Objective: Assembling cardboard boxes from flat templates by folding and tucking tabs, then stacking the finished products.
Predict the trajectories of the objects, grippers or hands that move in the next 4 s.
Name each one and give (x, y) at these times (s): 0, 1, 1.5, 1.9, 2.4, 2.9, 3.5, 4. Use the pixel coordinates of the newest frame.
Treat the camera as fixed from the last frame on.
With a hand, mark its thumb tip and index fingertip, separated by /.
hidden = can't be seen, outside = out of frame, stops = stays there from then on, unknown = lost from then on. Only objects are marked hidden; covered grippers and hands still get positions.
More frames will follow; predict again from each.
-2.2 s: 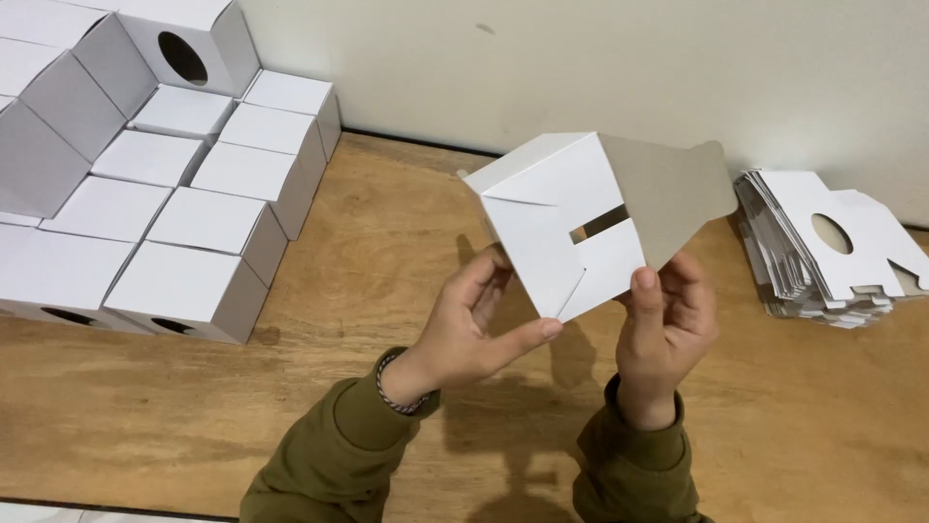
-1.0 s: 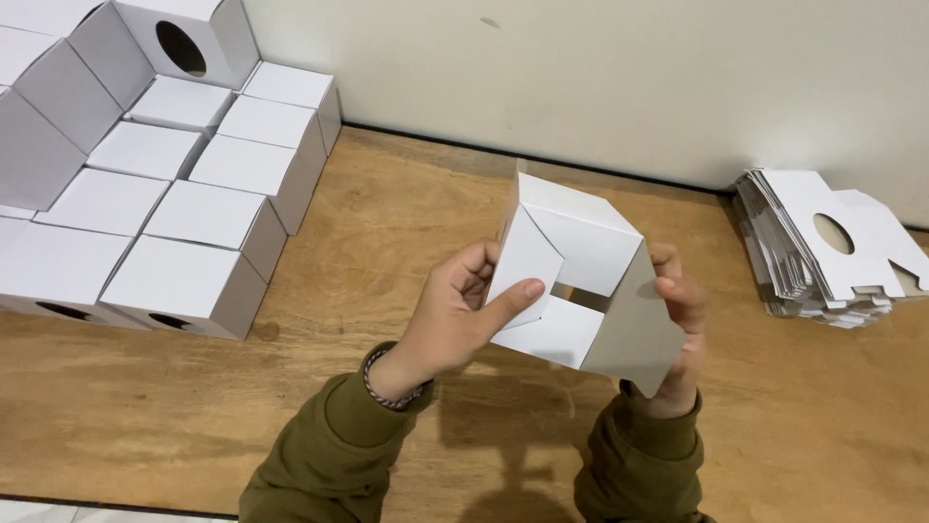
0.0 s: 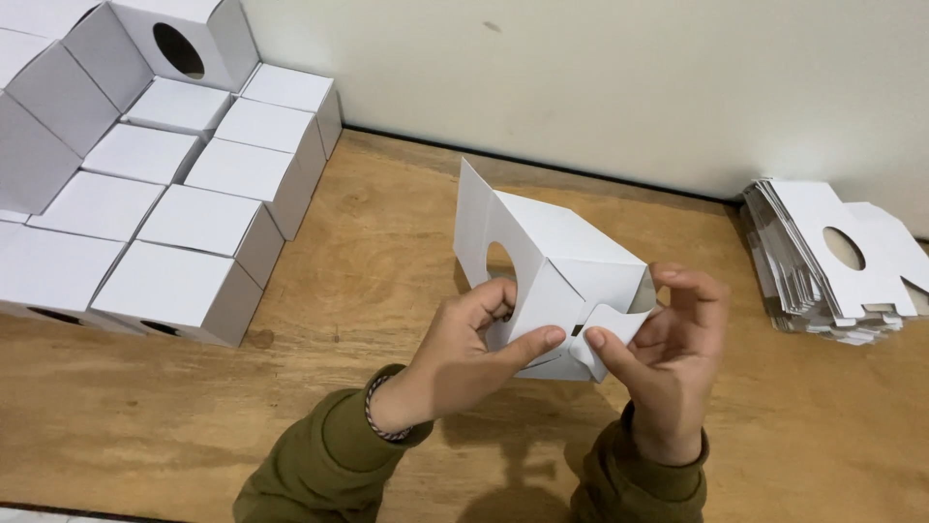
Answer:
white cardboard box with oval window: (559, 286) (550, 288) (558, 292) (557, 283) (557, 283) (544, 270) (556, 276) (536, 267)
left hand: (557, 333)/(535, 329) (555, 342)/(513, 342) (551, 332)/(525, 330) (540, 332)/(519, 319) (548, 331)/(529, 312) (543, 314)/(523, 307) (564, 335)/(524, 335) (548, 312)/(515, 313)
right hand: (592, 331)/(665, 283) (575, 339)/(647, 276) (573, 340)/(603, 305) (619, 316)/(599, 283) (598, 305)/(595, 278) (592, 286)/(588, 304) (652, 287)/(611, 324) (615, 286)/(592, 334)

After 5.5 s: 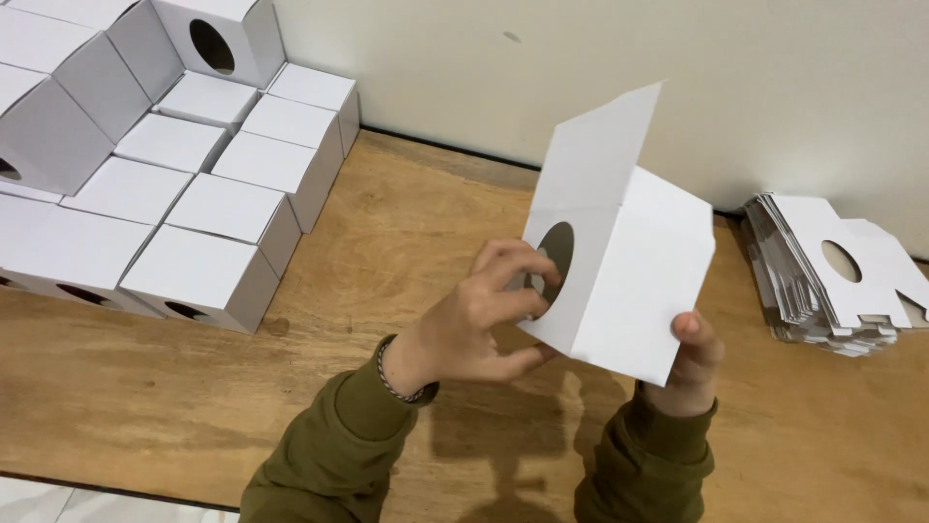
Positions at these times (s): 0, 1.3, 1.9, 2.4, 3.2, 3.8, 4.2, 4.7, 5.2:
white cardboard box with oval window: (617, 269) (625, 333) (577, 358) (571, 354) (574, 363) (581, 363) (576, 362) (599, 311) (563, 289)
left hand: (554, 346)/(535, 326) (537, 397)/(564, 305) (514, 403)/(511, 363) (510, 411)/(495, 373) (504, 409)/(509, 376) (511, 417)/(561, 360) (512, 410)/(531, 357) (520, 366)/(531, 240) (505, 338)/(525, 227)
right hand: (687, 312)/(639, 229) (675, 429)/(682, 337) (665, 414)/(630, 373) (651, 409)/(641, 387) (601, 429)/(571, 376) (602, 434)/(598, 376) (601, 431)/(613, 367) (621, 388)/(685, 358) (764, 372)/(670, 312)

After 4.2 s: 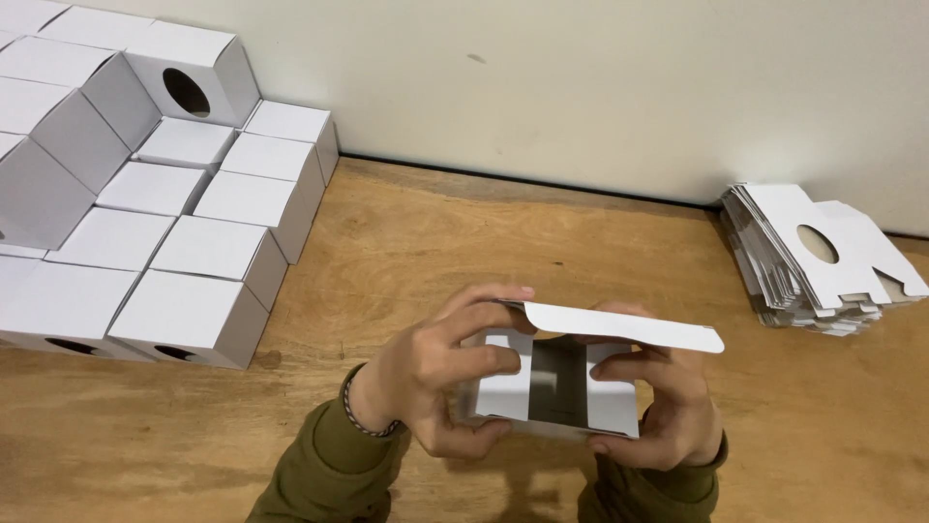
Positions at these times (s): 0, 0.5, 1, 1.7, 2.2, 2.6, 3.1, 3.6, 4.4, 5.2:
white cardboard box with oval window: (559, 372) (576, 320) (540, 301) (533, 293) (531, 294) (528, 295) (524, 294) (525, 328) (522, 327) (527, 306)
left hand: (500, 425)/(513, 371) (504, 381)/(501, 258) (490, 354)/(498, 244) (490, 357)/(491, 234) (491, 357)/(488, 233) (491, 360)/(486, 231) (488, 353)/(487, 230) (506, 383)/(527, 280) (504, 375)/(522, 276) (513, 349)/(535, 286)
right hand: (590, 437)/(596, 373) (606, 393)/(662, 359) (739, 365)/(647, 313) (591, 345)/(601, 334) (588, 343)/(600, 337) (587, 350)/(597, 342) (583, 347)/(590, 342) (542, 369)/(542, 354) (546, 355)/(542, 349) (544, 332)/(553, 327)

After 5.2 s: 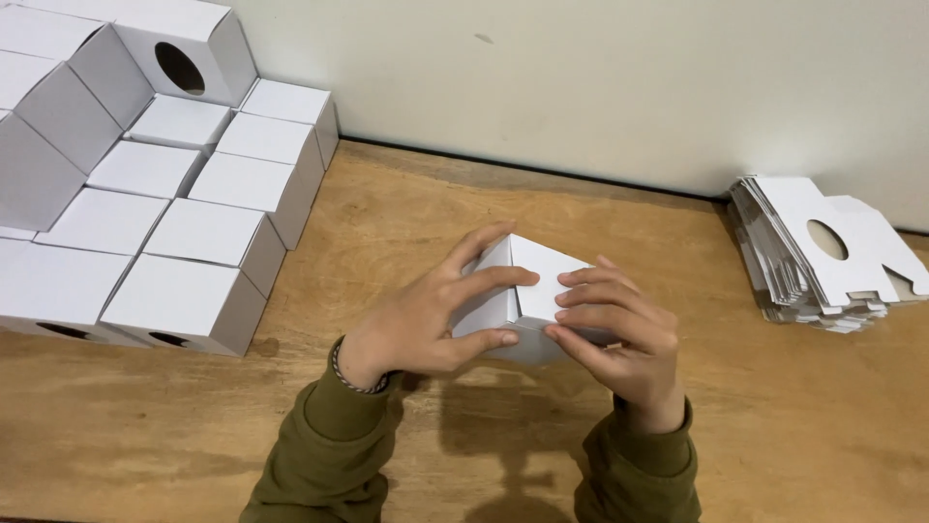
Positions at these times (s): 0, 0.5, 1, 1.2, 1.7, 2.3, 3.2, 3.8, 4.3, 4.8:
white cardboard box with oval window: (530, 298) (551, 302) (558, 310) (561, 309) (542, 327) (544, 331) (567, 310) (611, 372) (577, 250) (566, 247)
left hand: (515, 343)/(539, 278) (517, 329)/(540, 280) (509, 329)/(533, 290) (513, 324)/(535, 285) (493, 323)/(521, 287) (493, 322)/(520, 286) (507, 333)/(524, 318) (535, 388)/(479, 225) (489, 295)/(476, 216) (471, 305)/(449, 235)
right hand: (547, 325)/(557, 321) (580, 315)/(606, 271) (618, 340)/(619, 328) (623, 337)/(617, 323) (646, 361)/(611, 344) (643, 382)/(608, 345) (627, 361)/(632, 345) (583, 337)/(705, 262) (645, 313)/(681, 292) (616, 342)/(642, 287)

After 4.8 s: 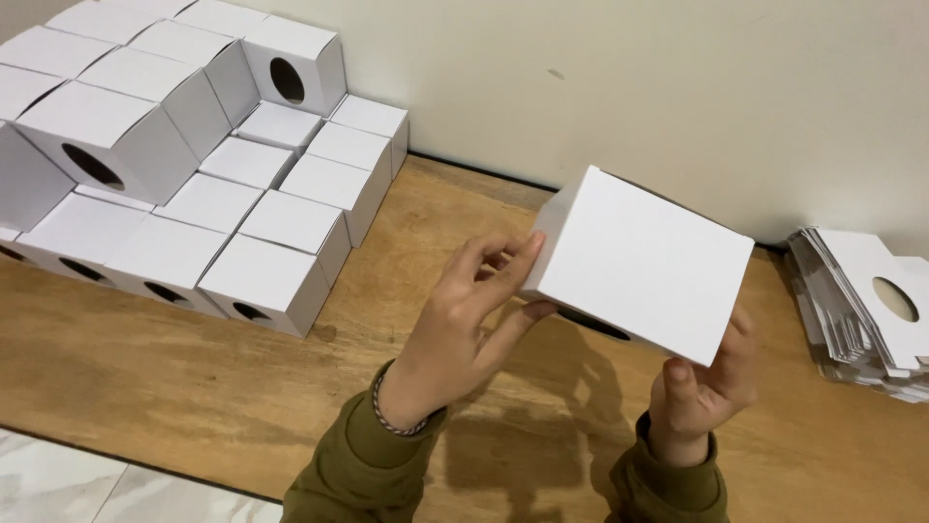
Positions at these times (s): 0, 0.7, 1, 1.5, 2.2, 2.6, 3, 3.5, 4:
white cardboard box with oval window: (639, 266) (53, 222) outside outside (344, 139) stops
white box template with oval window: (894, 301) (894, 301) (894, 301) (894, 301) (894, 301) (894, 301) (894, 301) (532, 64) (575, 18)
left hand: (545, 309)/(539, 240) (113, 256)/(63, 224) (33, 238)/outside (35, 219)/outside (32, 236)/outside (323, 227)/(308, 192) (426, 159)/(419, 151) (494, 109)/(432, 108) (546, 57)/(481, 31)
right hand: (678, 363)/(707, 313) (234, 284)/(208, 210) (143, 262)/(130, 198) (116, 258)/(111, 188) (167, 248)/(161, 182) (342, 180)/(327, 144) (504, 121)/(496, 102) (542, 88)/(566, 80) (595, 54)/(618, 48)

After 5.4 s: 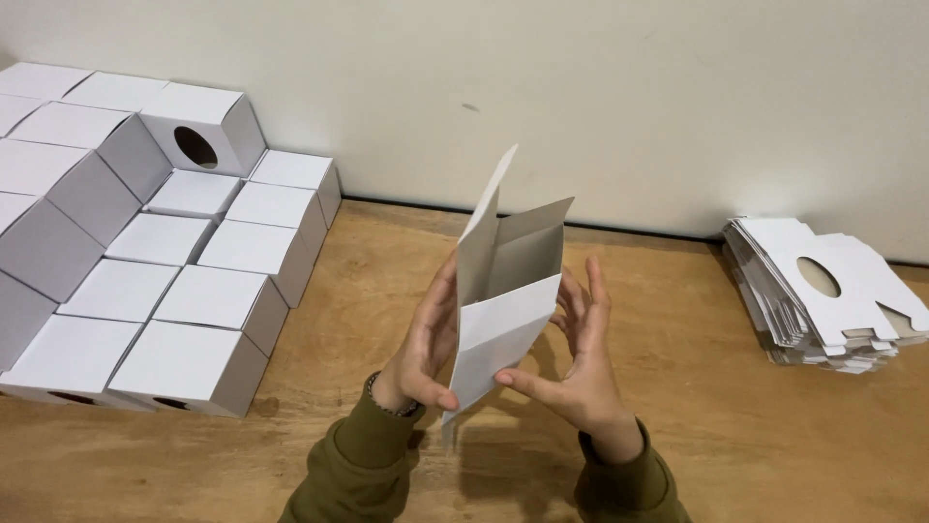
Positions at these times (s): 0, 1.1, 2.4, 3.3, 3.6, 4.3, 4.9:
white box template with oval window: (504, 298) (555, 332) (558, 306) (506, 327) (505, 327) (497, 300) (540, 284)
left hand: (454, 402)/(467, 247) (511, 388)/(449, 239) (544, 373)/(525, 303) (503, 416)/(508, 323) (487, 421)/(501, 368) (490, 363)/(515, 363) (490, 346)/(515, 308)
right hand: (501, 375)/(596, 259) (587, 468)/(554, 388) (647, 282)/(579, 263) (578, 380)/(560, 355) (603, 349)/(567, 334) (550, 354)/(535, 316) (584, 330)/(573, 300)

